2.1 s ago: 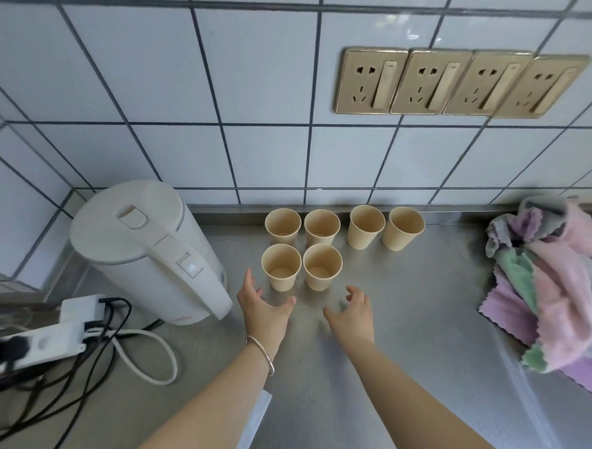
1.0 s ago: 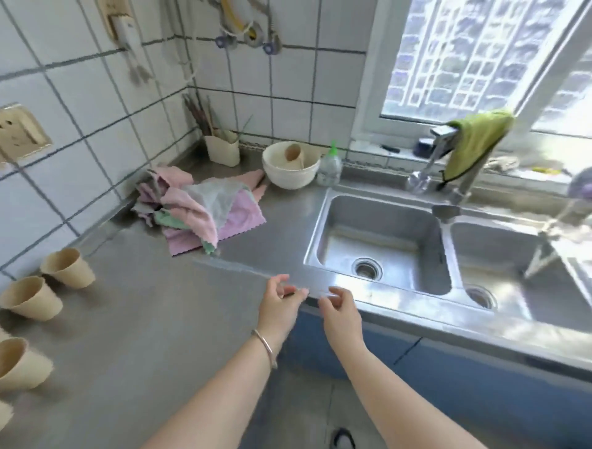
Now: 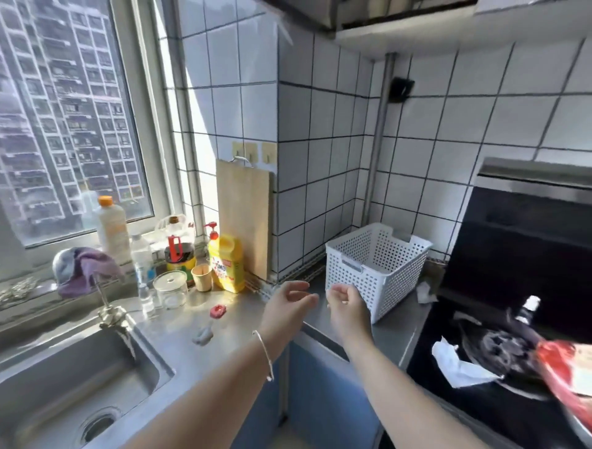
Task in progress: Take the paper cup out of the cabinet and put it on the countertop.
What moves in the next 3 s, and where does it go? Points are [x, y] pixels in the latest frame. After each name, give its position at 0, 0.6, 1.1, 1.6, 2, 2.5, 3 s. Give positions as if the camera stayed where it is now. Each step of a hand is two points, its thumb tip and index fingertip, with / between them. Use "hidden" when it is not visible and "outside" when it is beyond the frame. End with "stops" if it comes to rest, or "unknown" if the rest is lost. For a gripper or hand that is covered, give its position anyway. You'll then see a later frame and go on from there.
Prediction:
brown paper cup: hidden [374, 11] [374, 11] [376, 10] [377, 9] [385, 9] outside
brown paper cup: hidden [400, 4] [400, 4] [400, 4] [400, 4] [401, 5] outside
left hand: [319, 295]/[311, 285] [356, 155]/[353, 152] [377, 72]/[375, 67] outside outside outside/[380, 1] outside
right hand: [328, 289]/[328, 287] [368, 153]/[371, 155] [386, 66]/[390, 64] outside outside outside outside

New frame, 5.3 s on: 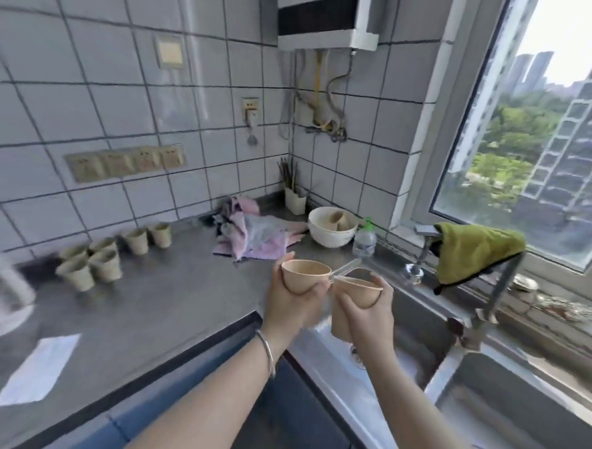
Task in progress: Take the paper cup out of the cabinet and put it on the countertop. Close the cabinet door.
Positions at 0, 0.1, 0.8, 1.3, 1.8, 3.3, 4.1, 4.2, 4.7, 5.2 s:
brown paper cup: [305, 286] [270, 278] [115, 259] [122, 246] [133, 246] [132, 255] [132, 255] [132, 255] hidden hidden
brown paper cup: [353, 304] [321, 291] [170, 255] [157, 241] [162, 240] [156, 244] [156, 244] [156, 244] hidden hidden
left hand: [332, 284]/[302, 258] [291, 273]/[265, 252] [133, 247]/[106, 243] [137, 238]/[128, 245] [148, 244]/[130, 245] [148, 266]/[122, 271] [235, 276]/[235, 266] [260, 290]/[262, 278] outside unknown
right hand: [339, 289]/[370, 271] [307, 278]/[333, 260] [151, 246]/[176, 231] [140, 237]/[161, 227] [152, 248]/[159, 234] [168, 261]/[180, 252] [247, 280]/[266, 279] [270, 295]/[290, 295] outside unknown

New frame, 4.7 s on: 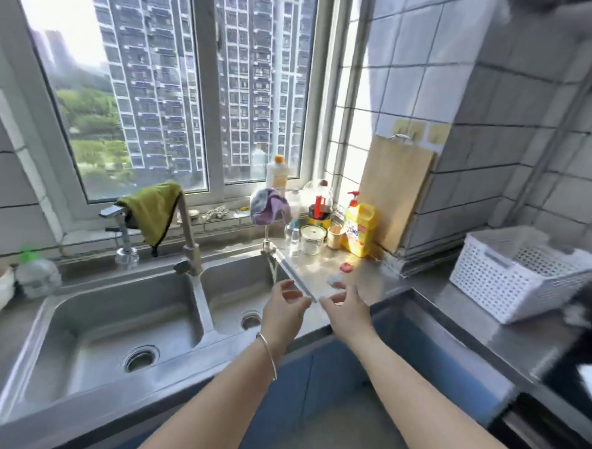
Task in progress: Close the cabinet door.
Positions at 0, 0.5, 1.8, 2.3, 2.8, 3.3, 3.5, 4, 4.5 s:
left hand: [310, 298]/[295, 282] [445, 208]/[432, 195] [494, 10]/outside [510, 2]/outside outside outside outside outside outside
right hand: [321, 292]/[332, 279] [458, 208]/[470, 202] [517, 15]/[524, 0] outside outside outside outside outside outside

